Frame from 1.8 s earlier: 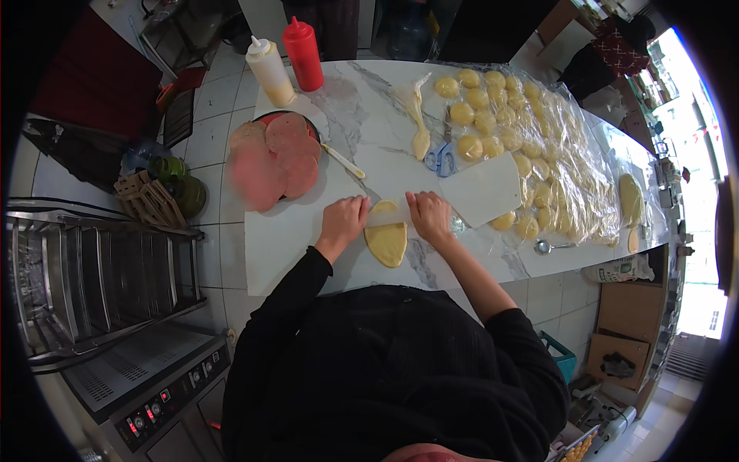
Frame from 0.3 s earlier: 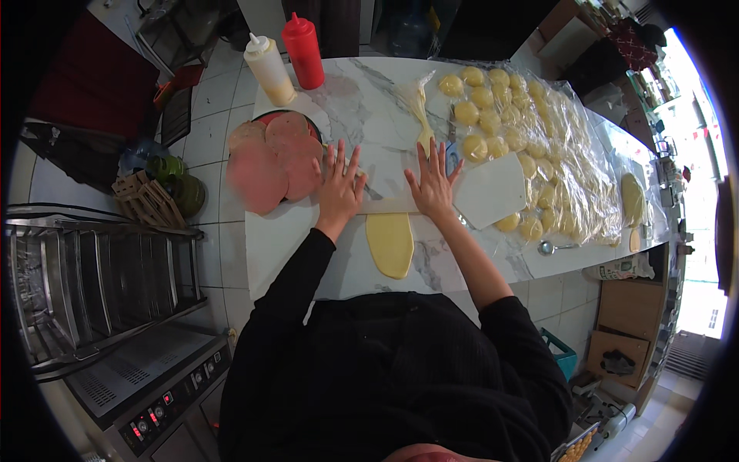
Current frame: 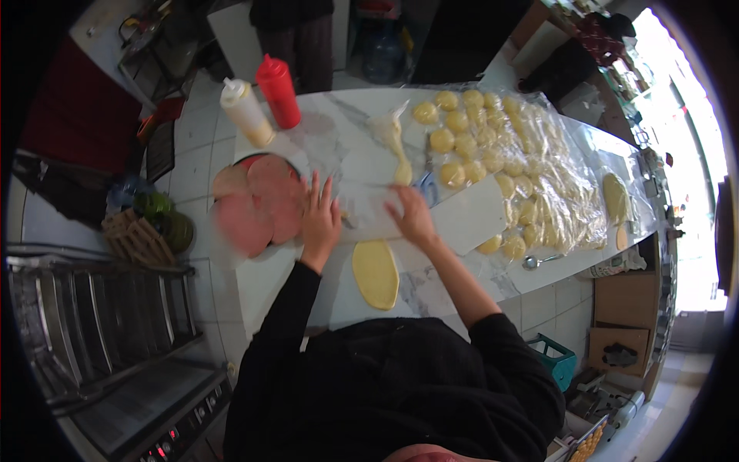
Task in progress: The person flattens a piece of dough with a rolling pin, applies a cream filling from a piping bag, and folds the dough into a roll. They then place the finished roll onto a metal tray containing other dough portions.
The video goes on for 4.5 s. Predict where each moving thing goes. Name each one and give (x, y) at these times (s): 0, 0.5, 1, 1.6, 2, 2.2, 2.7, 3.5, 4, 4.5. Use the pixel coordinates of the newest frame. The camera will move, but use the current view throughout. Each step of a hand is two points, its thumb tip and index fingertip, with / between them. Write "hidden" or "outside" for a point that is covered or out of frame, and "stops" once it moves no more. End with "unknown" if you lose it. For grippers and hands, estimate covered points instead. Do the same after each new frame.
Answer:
white rolling pin: (367, 229) (378, 229) (382, 202) (397, 202) stops
left hand: (336, 201)/(330, 178) (384, 276)/(377, 245) (364, 248)/(358, 229) (355, 240)/(359, 230) (372, 266)/(367, 240) (370, 266)/(365, 239) (369, 326)/(378, 303) (326, 276)/(336, 255) (151, 141)/(145, 130) (123, 305)/(122, 300)
right hand: (385, 207)/(390, 190) (391, 228)/(396, 225) (397, 219)/(405, 203) (372, 236)/(368, 228) (380, 274)/(383, 246) (388, 289)/(391, 259) (398, 330)/(387, 306) (390, 315)/(386, 300) (229, 425)/(230, 410) (341, 197)/(348, 177)

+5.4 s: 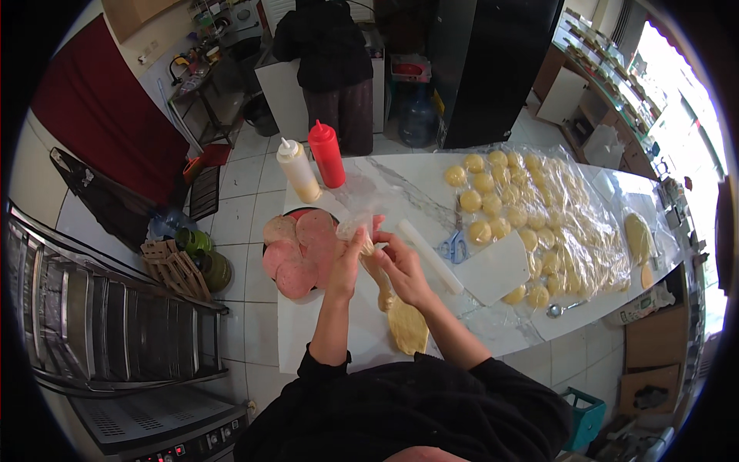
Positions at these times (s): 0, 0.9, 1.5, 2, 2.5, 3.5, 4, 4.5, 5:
piping bag of cream: (372, 260) (323, 261) (355, 281) (324, 286) (361, 299) (374, 299) (420, 287) (442, 282) (453, 277)
left hand: (358, 225)/(372, 215) (328, 266)/(334, 278) (345, 270)/(358, 271) (322, 261)/(318, 274) (346, 255)/(339, 265) (365, 247)/(365, 262) (425, 252)/(430, 262) (346, 310)/(340, 294) (337, 336)/(340, 331)
right hand: (376, 253)/(372, 240) (336, 303)/(334, 287) (355, 319)/(351, 307) (349, 319)/(348, 311) (373, 319)/(368, 316) (374, 321)/(373, 325) (385, 324)/(376, 312) (433, 272)/(424, 278) (432, 270)/(427, 294)

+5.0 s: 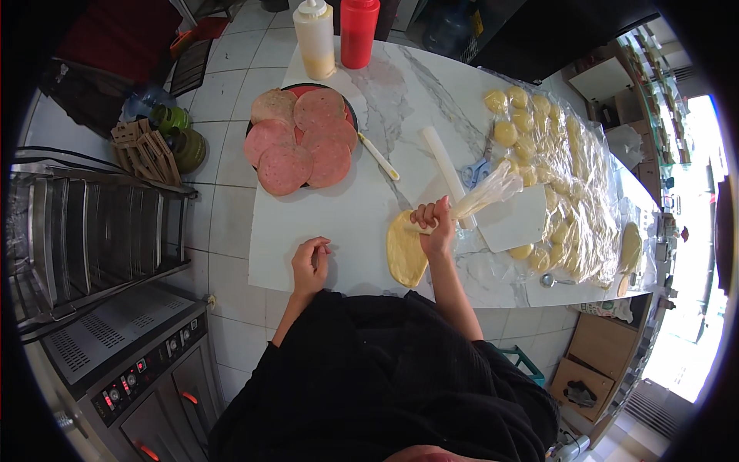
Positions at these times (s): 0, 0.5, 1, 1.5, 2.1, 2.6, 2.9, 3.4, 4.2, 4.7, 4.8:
piping bag of cream: (464, 208) (464, 210) (472, 216) (478, 219) (478, 223) (466, 219) (462, 218) (466, 220) (475, 152) stops
right hand: (451, 196)/(437, 220) (453, 200)/(438, 225) (461, 202)/(448, 225) (469, 203)/(457, 226) (468, 205)/(454, 229) (448, 206)/(437, 231) (442, 207)/(430, 230) (447, 207)/(436, 228) (428, 272)/(425, 248) (416, 304)/(409, 286) (419, 305)/(411, 288)

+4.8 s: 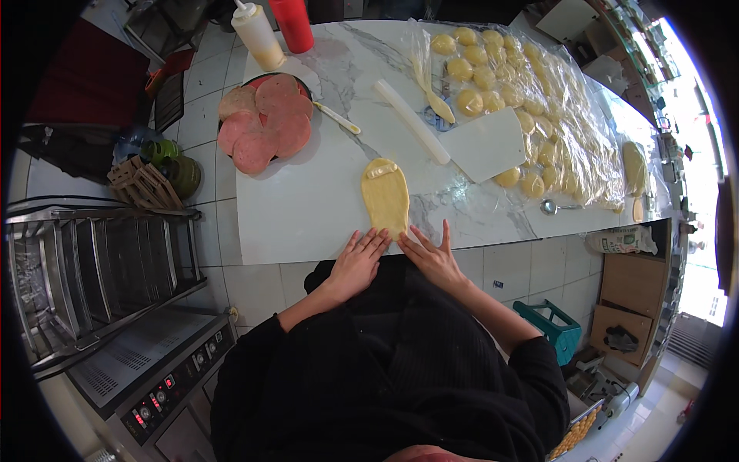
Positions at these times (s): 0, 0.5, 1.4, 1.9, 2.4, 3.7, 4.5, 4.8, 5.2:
white plastic dough scraper: (485, 144) (485, 144) (485, 144) (485, 144) (485, 144) (484, 141) (497, 141) (503, 164) (387, 233)
left hand: (376, 264)/(389, 237) (372, 266)/(384, 240) (360, 151)/(363, 144) (373, 162)/(372, 159) (379, 205)/(382, 196) (384, 193)/(387, 178) (274, 221)/(269, 205) (231, 233)/(220, 221) (245, 218)/(238, 207)
right hand: (416, 256)/(402, 239) (412, 258)/(398, 243) (403, 148)/(393, 141) (387, 160)/(382, 159) (400, 197)/(397, 191) (497, 157)/(522, 153) (527, 156)/(531, 157) (542, 165)/(540, 161) (411, 213)/(423, 198)

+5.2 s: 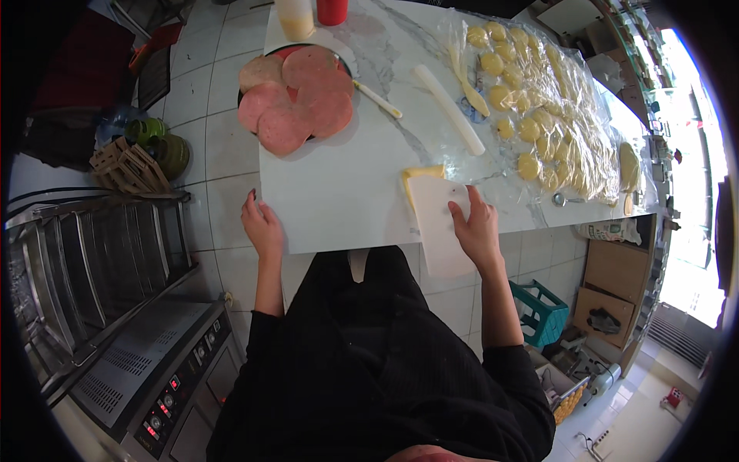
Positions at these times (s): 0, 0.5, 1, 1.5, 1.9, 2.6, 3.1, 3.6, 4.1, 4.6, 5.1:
white plastic dough scraper: (442, 224) (436, 226) (430, 224) (433, 256) (436, 225) (433, 226) (448, 251) (436, 225) (452, 237) (440, 227) (452, 228)
right hand: (455, 204)/(464, 189) (446, 205)/(457, 189) (435, 209)/(447, 181) (442, 248)/(449, 221) (443, 211)/(453, 186) (438, 212)/(448, 185) (455, 240)/(466, 213) (443, 212)/(452, 186) (459, 227)/(472, 201) (446, 213)/(456, 188) (461, 215)/(472, 190)

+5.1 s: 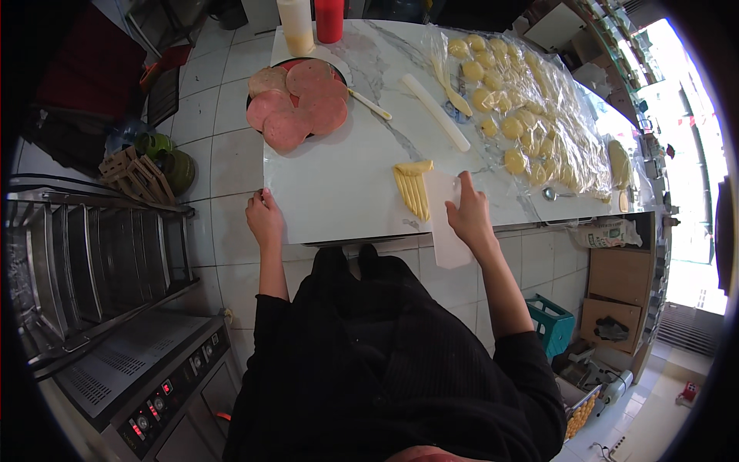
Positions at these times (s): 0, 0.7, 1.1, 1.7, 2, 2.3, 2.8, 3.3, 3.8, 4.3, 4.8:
white plastic dough scraper: (445, 219) (446, 250) (447, 215) (456, 244) (452, 214) (445, 213) (457, 211) (449, 210) (526, 174) (540, 130) (542, 135)
left hand: (266, 190)/(264, 194) (266, 190)/(263, 193) (266, 189)/(262, 193) (267, 190)/(264, 194) (267, 191)/(266, 194) (266, 192)/(264, 196) (268, 190)/(265, 193) (267, 192)/(264, 194) (261, 201)/(252, 195) (376, 182)/(377, 164) (405, 193)/(403, 179)
right hand: (451, 205)/(460, 180) (451, 238)/(461, 209) (454, 200)/(459, 177) (462, 227)/(470, 201) (457, 198)/(464, 174) (455, 197)/(460, 172) (462, 197)/(471, 173) (457, 196)/(463, 170) (545, 170)/(561, 167) (531, 139)/(545, 129) (424, 187)/(419, 175)

